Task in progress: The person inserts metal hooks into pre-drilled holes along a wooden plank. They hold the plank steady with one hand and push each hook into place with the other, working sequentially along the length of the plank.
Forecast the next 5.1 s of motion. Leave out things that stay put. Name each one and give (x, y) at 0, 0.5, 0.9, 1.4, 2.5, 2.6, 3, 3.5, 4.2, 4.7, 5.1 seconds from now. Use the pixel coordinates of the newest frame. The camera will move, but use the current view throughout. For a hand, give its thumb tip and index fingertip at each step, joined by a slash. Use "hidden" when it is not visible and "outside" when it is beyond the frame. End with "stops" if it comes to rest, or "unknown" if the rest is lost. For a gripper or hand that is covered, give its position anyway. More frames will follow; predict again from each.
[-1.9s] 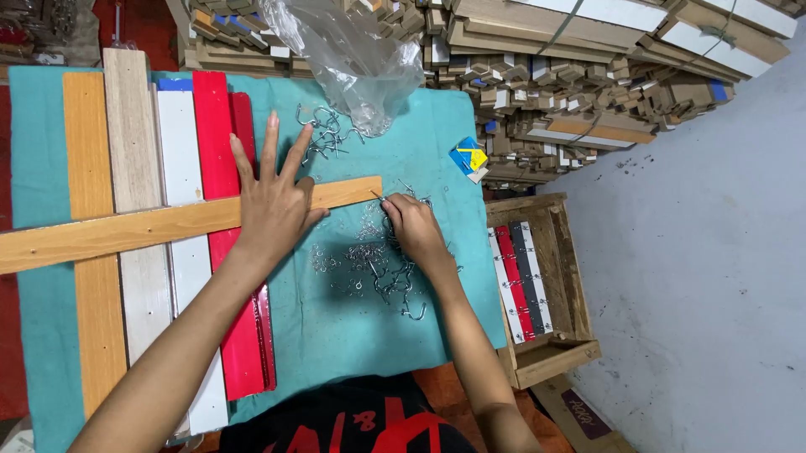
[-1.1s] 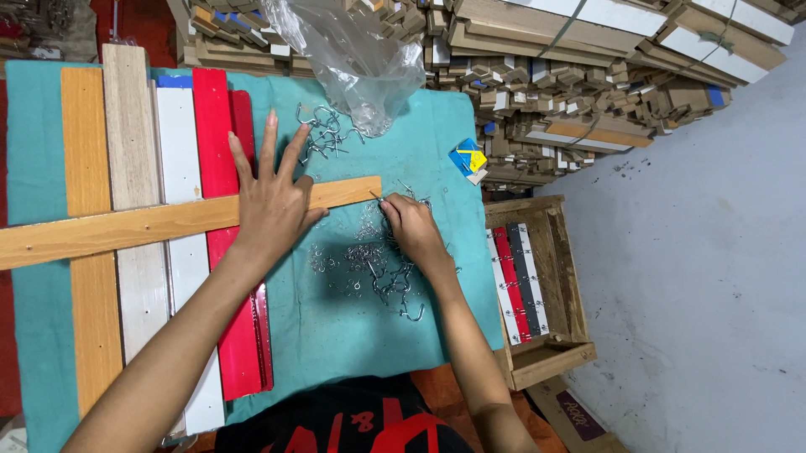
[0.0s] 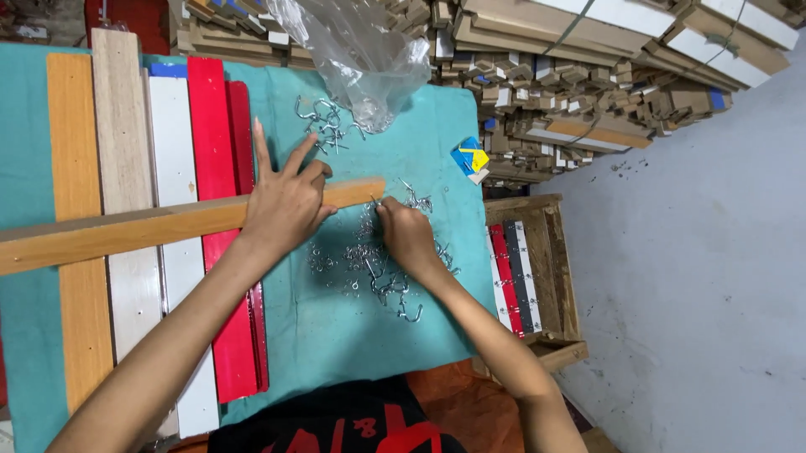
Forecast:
orange wooden plank with holes: (193, 220) (191, 222) (192, 233) (208, 233) (260, 203) (282, 205) (305, 196) (292, 211) (211, 226) (194, 228) (205, 222)
metal screw hook: (377, 203) (374, 203) (379, 217) (392, 215) hidden hidden hidden hidden (311, 187) (328, 164) (367, 199)
left hand: (339, 206)/(322, 183) (336, 206)/(323, 184) (332, 215)/(324, 190) (338, 188)/(332, 201) (364, 136)/(348, 121) (374, 119)/(361, 109) (335, 114)/(326, 74) (339, 151)/(310, 135) (216, 225)/(201, 204) (283, 207)/(255, 189) (338, 210)/(314, 178)
right hand: (382, 210)/(384, 213) (381, 213)/(384, 222) (380, 219)/(377, 237) (379, 213)/(378, 215) (317, 226)/(311, 212) (300, 228)/(306, 227) (285, 230)/(299, 223) (309, 236)/(311, 233) (304, 223)/(298, 200) (326, 177)/(313, 165) (371, 201)/(362, 197)

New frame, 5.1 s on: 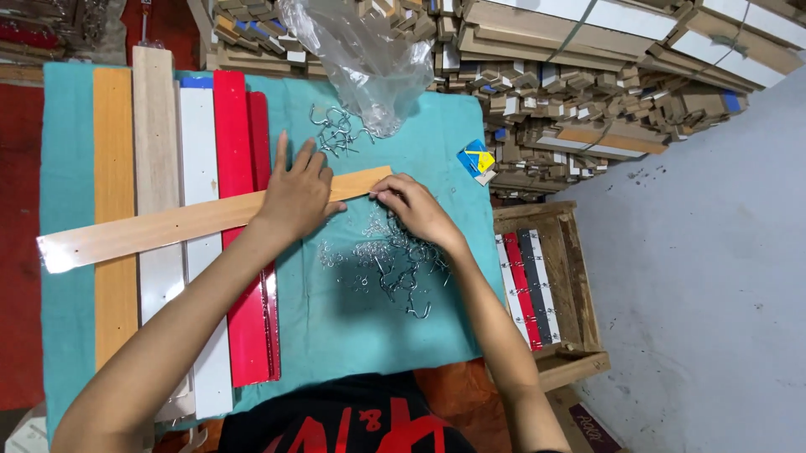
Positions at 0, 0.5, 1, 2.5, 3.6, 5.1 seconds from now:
orange wooden plank with holes: (224, 214) (226, 222) (224, 218) (216, 196) (228, 239) (251, 190)
metal screw hook: (374, 194) (382, 199) (390, 201) (388, 190) (383, 195) (404, 163)
left hand: (346, 205)/(325, 175) (331, 200)/(329, 178) (323, 194)/(331, 183) (342, 197)/(328, 170) (357, 206)/(342, 177) (333, 192)/(314, 165)
right hand: (377, 196)/(369, 193) (384, 206)/(382, 197) (387, 209)/(383, 201) (390, 195)/(390, 207) (381, 195)/(384, 211) (390, 225)/(391, 223)

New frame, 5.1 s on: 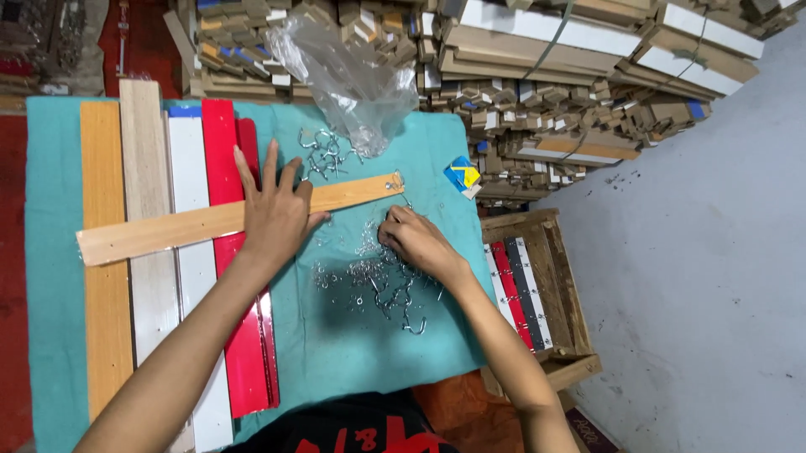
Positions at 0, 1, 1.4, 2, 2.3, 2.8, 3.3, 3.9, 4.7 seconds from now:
metal screw hook: (395, 181) (395, 182) (395, 182) (397, 197) stops
metal screw hook: hidden hidden (371, 224) (360, 232) (363, 213) (358, 209) (357, 210) (350, 213) (358, 212)
right hand: (384, 243)/(385, 240) (383, 243)/(381, 237) (370, 226)/(374, 226) (367, 232)/(371, 239) (370, 215)/(370, 224) (363, 214)/(364, 220) (360, 210)/(365, 221) (350, 209)/(340, 225) (403, 201)/(417, 197)

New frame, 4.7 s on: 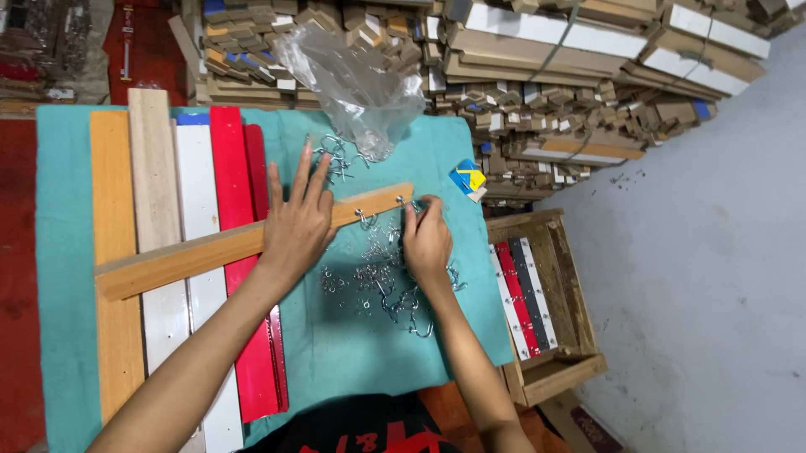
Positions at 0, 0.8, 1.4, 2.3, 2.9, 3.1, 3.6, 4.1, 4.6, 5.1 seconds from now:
orange wooden plank with holes: (259, 238) (262, 235) (308, 206) stops
metal screw hook: (404, 203) (406, 203) (426, 168) stops
metal screw hook: (365, 219) hidden hidden (391, 181) (388, 180) (387, 180) (389, 179) (387, 176) (387, 176) (388, 183)
metal screw hook: hidden hidden hidden (387, 246) (393, 230) (418, 219) (379, 217) (371, 225) (362, 226) (368, 227)
left hand: (330, 221)/(326, 198) (330, 220)/(323, 196) (314, 215)/(306, 191) (316, 214)/(306, 190) (315, 216)/(305, 191) (315, 214)/(305, 190) (316, 214)/(306, 190) (321, 215)/(305, 188) (335, 208)/(302, 192) (330, 216)/(306, 191)
right hand: (410, 207)/(423, 203) (351, 214)/(336, 194) (373, 198)/(371, 173) (387, 251)/(389, 259) (398, 225)/(394, 229) (431, 206)/(424, 221) (383, 208)/(379, 218) (370, 219)/(371, 235) (364, 223)/(355, 242) (370, 228)/(371, 242)

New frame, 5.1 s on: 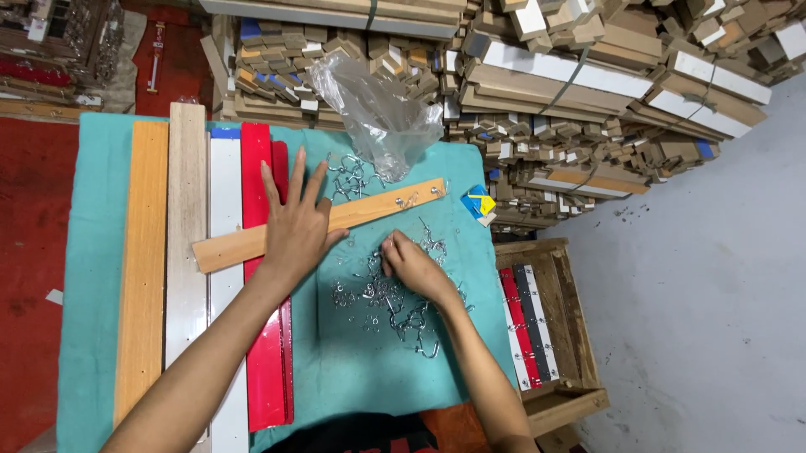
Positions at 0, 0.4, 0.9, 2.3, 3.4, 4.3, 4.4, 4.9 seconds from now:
metal screw hook: (383, 243) (369, 236) (365, 227) (353, 223) (369, 219) (365, 211) stops
left hand: (348, 230)/(327, 205) (344, 234)/(330, 204) (343, 232)/(332, 207) (343, 229)/(334, 204) (296, 239)/(292, 216) (297, 249)/(279, 223) stops
right hand: (385, 244)/(384, 257) (369, 245)/(366, 239) (367, 230)/(367, 226) (351, 223)/(361, 237) (360, 235)/(370, 231) (361, 252)/(364, 254) (363, 246)/(362, 249) (376, 233)/(362, 248)

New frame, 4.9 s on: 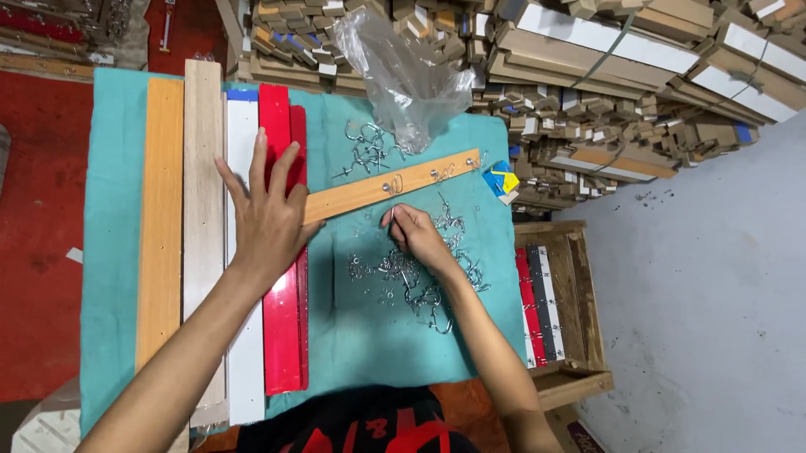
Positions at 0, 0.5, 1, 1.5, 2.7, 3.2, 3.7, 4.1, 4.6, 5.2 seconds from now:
orange wooden plank with holes: (356, 194) (359, 194) (359, 193) (359, 194) (358, 192) (357, 192) (360, 189) (361, 188) (347, 194) (338, 194)
metal screw hook: (392, 215) (354, 221) (345, 216) (339, 227) (336, 206) (324, 201) stops
metal screw hook: hidden hidden hidden hidden hidden hidden hidden hidden (365, 242) (315, 222)
left hand: (318, 220)/(304, 195) (315, 219)/(304, 192) (315, 218)/(304, 192) (314, 220)/(303, 193) (312, 218)/(303, 194) (314, 216)/(304, 190) (317, 219)/(300, 189) (318, 222)/(300, 190) (290, 232)/(270, 190) (285, 220)/(261, 197)
right hand: (396, 207)/(382, 222) (359, 225)/(356, 229) (351, 223)/(350, 221) (345, 242)/(338, 238) (334, 202)/(337, 223) (320, 203)/(327, 218) (364, 234)/(363, 225) (388, 276)/(385, 270) (361, 251)/(371, 251) (318, 233)/(321, 230)

